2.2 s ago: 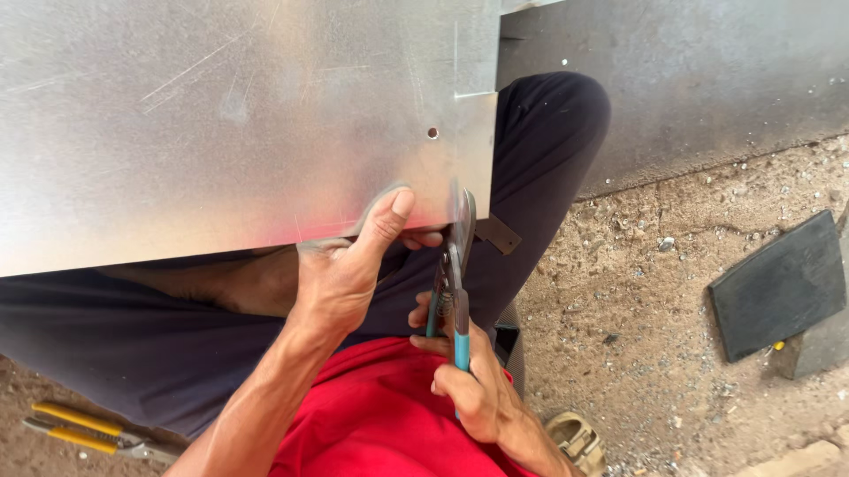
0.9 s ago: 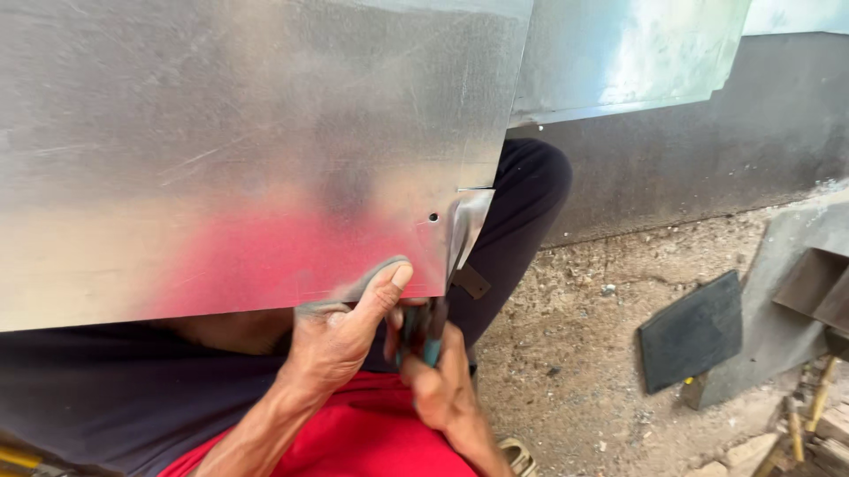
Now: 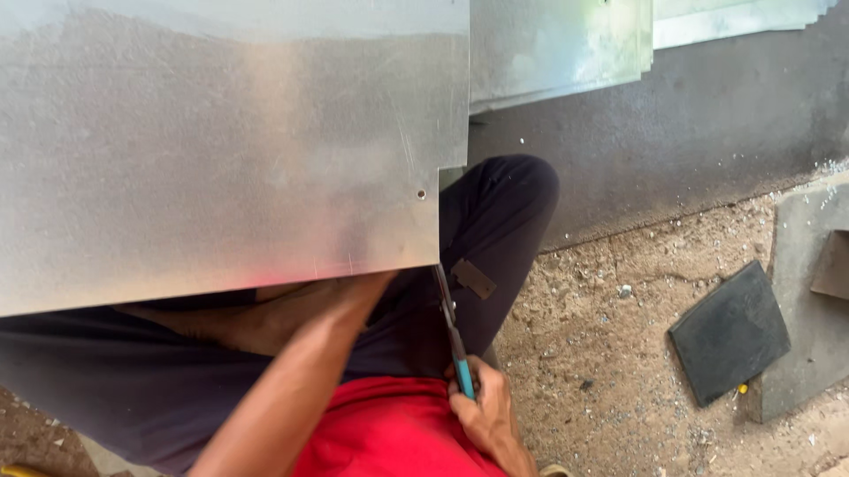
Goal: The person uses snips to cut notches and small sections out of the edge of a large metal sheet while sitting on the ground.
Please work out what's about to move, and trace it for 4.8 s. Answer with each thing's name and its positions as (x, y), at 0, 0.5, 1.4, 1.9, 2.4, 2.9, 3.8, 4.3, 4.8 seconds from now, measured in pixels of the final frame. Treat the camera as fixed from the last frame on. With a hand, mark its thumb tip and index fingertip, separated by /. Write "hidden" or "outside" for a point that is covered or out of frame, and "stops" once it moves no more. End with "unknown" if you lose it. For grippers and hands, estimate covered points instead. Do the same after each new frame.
large metal sheet: (225, 146) (303, 125) (327, 127) (236, 188) (168, 229) (163, 232) (193, 216) (239, 171) (256, 156)
teal-handled tin snips: (452, 331) (516, 305) (496, 268) (510, 351) (378, 340) (379, 331) (462, 335) (428, 312) (442, 291)
wide rectangular metal offcut: (451, 176) (405, 354) hidden hidden hidden hidden hidden hidden hidden
thin metal strip offcut: hidden hidden hidden hidden hidden hidden (314, 327) (241, 320) (241, 320)
left hand: (430, 234)/(432, 228) (437, 231)/(440, 228) (499, 195)/(502, 195) (342, 305)/(343, 292) (245, 374)/(229, 335) (232, 383)/(214, 316) (269, 366)/(271, 335) (397, 236)/(404, 227) (370, 227)/(380, 216)
right hand: (458, 394)/(455, 378) (495, 371)/(477, 323) (465, 335)/(452, 311) (522, 394)/(521, 389) (427, 404)/(390, 342) (421, 372)/(420, 359) (482, 384)/(476, 384) (422, 397)/(397, 353) (429, 366)/(418, 346)

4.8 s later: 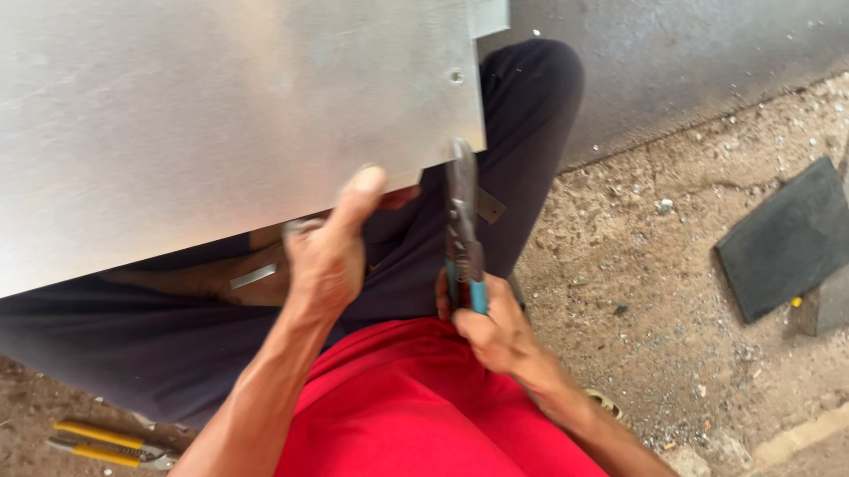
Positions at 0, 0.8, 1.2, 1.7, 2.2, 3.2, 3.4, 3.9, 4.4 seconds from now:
large metal sheet: (225, 117) (228, 119) (228, 117) (216, 117) (215, 117) (177, 134) (179, 125) (179, 133) (196, 119)
teal-handled tin snips: (462, 238) (479, 237) (439, 218) (481, 211) (470, 241) (479, 284) (473, 279) (481, 275) (493, 273)
left hand: (375, 182)/(384, 167) (389, 175)/(392, 164) (410, 161)/(413, 146) (379, 168)/(388, 157) (386, 171)/(384, 155) (442, 181)/(436, 169) (423, 175)/(421, 164) (476, 160)/(475, 153) (455, 193)/(433, 164)
right hand: (458, 318)/(444, 298) (502, 316)/(476, 281) (420, 314)/(406, 295) (533, 285)/(509, 261) (482, 333)/(457, 280) (479, 348)/(474, 339) (476, 342)/(472, 335) (486, 343)/(480, 335) (491, 341)/(487, 331)

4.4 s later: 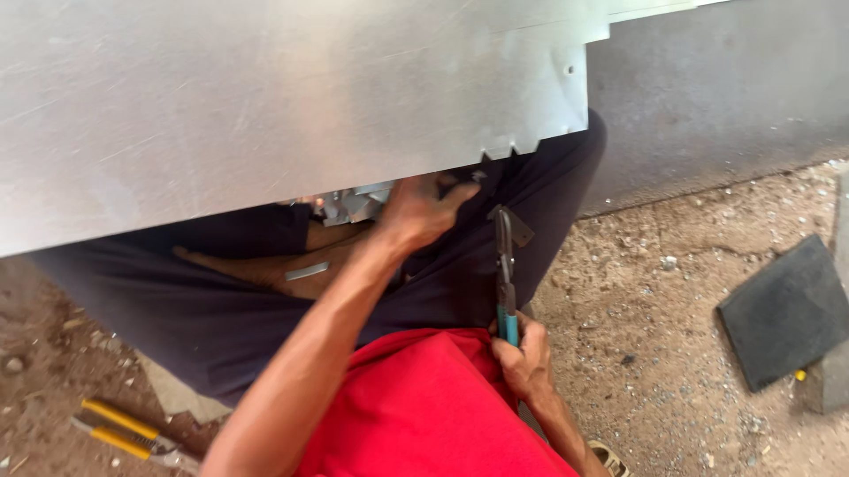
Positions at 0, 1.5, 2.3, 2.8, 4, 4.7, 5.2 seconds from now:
large metal sheet: (272, 99) (282, 114) (268, 124) (244, 124) (5, 170) (11, 187) (82, 188)
teal-handled tin snips: (505, 278) (408, 242) (422, 219) (474, 180) (342, 236) (153, 233) (277, 178)
left hand: (479, 192)/(463, 166) (305, 192)/(337, 196) (412, 165)/(416, 156) (400, 128)/(407, 129) (75, 238)/(107, 222) (87, 236)/(99, 220) (229, 195)/(232, 186)
right hand: (497, 342)/(494, 334) (480, 308)/(462, 276) (416, 317)/(403, 274) (528, 259)/(532, 242) (429, 262)/(421, 253) (314, 241)/(317, 231) (401, 228)/(393, 216)

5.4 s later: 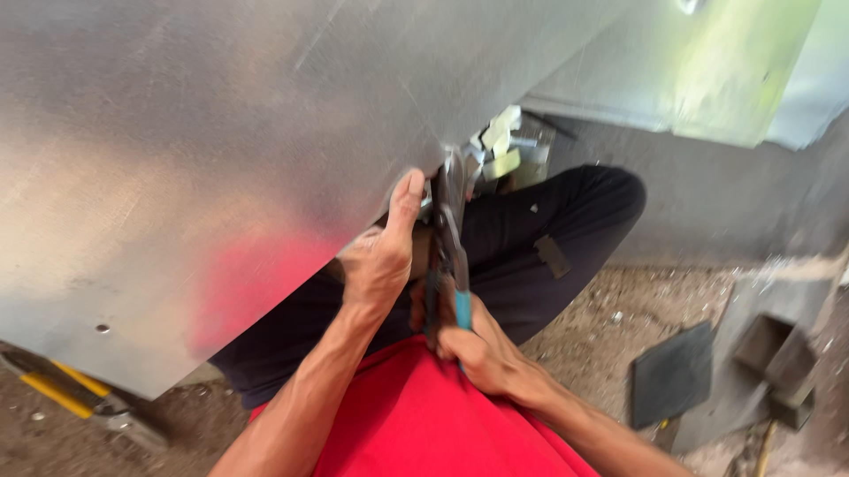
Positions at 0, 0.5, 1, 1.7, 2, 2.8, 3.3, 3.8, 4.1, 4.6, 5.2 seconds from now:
large metal sheet: (225, 152) (216, 153) (215, 134) (155, 147) (261, 131) (334, 96) (323, 88) (322, 97) (314, 98) (339, 84) (387, 70)
teal-handled tin snips: (448, 258) (483, 235) (516, 330) (565, 399) stops
small dark notched metal gauge: (552, 256) (552, 256) (552, 256) (532, 250) (525, 248) (538, 219) (549, 195) (530, 215) (541, 246) (555, 285) (567, 260)
left hand: (415, 184)/(411, 170) (427, 183)/(418, 169) (456, 165)/(446, 150) (75, 357)/(59, 358) (296, 306)/(284, 321) (431, 254)/(426, 252) (419, 251)/(420, 263) (420, 263)/(422, 269) (433, 273)/(426, 268) (487, 260)/(475, 302) (469, 208)/(546, 192)
right hand: (441, 341)/(422, 316) (482, 285)/(492, 274) (539, 377)/(554, 344) (525, 254)/(545, 234) (525, 266)/(534, 244) (554, 236)/(541, 231) (581, 214)/(565, 196) (536, 243)/(534, 233) (523, 263)/(532, 259) (551, 296)/(564, 298) (595, 270)/(604, 264)

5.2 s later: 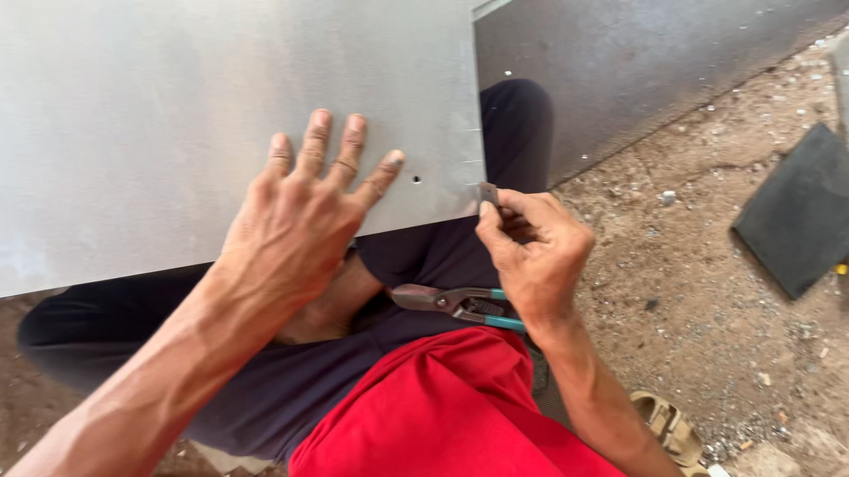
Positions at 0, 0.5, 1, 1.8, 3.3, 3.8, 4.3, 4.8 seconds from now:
large metal sheet: (232, 126) (236, 130) (262, 140) (262, 140) (336, 124) (272, 147) (212, 154) (193, 161)
teal-handled tin snips: (462, 303) (462, 303) (495, 297) (519, 281) (491, 227) (549, 301) (411, 256) (398, 259)
small dark notched metal gauge: (488, 196) (507, 216) (519, 179) stops
left hand: (334, 209)/(395, 153) (327, 217)/(397, 151) (391, 286)/(367, 249) (378, 278)/(377, 247) (444, 162)/(459, 172) (297, 234)/(308, 239) (264, 291)/(282, 291) (263, 291)/(283, 294)
right hand: (484, 200)/(491, 189) (506, 241)/(520, 218) (546, 341)/(559, 303) (566, 340)/(560, 327) (492, 299)/(478, 288) (546, 339)/(541, 334) (452, 312)/(416, 265) (437, 303)/(428, 290)

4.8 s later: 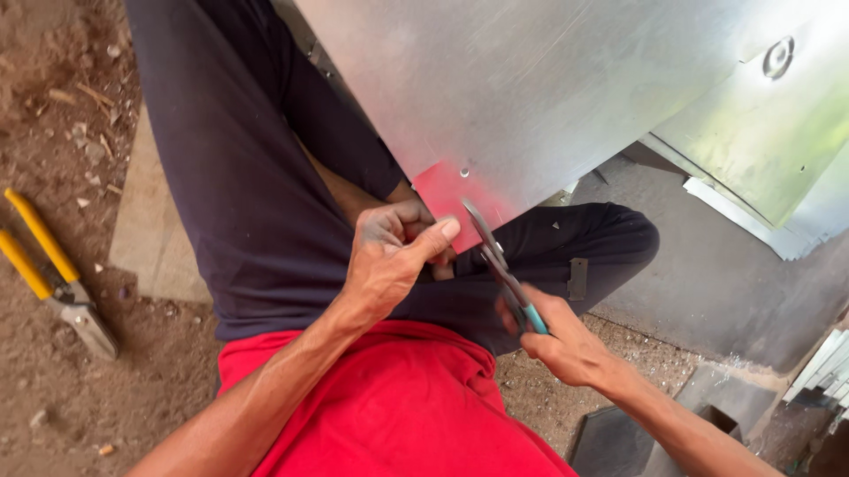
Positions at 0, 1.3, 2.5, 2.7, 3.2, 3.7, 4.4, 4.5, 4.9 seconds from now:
large metal sheet: (511, 86) (518, 61) outside outside (516, 73) (582, 125) (543, 106) (531, 95) (497, 68)
teal-handled tin snips: (505, 276) (516, 314) (436, 163) (448, 162) (549, 297) (556, 289) (558, 286) (550, 296) (542, 286)
left hand: (453, 223)/(451, 236) (408, 191)/(417, 175) (260, 137)/(274, 109) (255, 73)/(272, 94) (582, 218)/(573, 220) (623, 231)/(617, 228) (588, 245)/(582, 245) (564, 238)/(557, 234) (531, 197)/(506, 180)
right hand: (527, 335)/(515, 318) (528, 365)/(525, 360) (472, 208)/(471, 201) (492, 202)/(488, 197) (522, 359)/(505, 311) (528, 343)/(523, 303) (527, 314)/(520, 313) (545, 326)/(538, 324) (548, 343)/(528, 317)

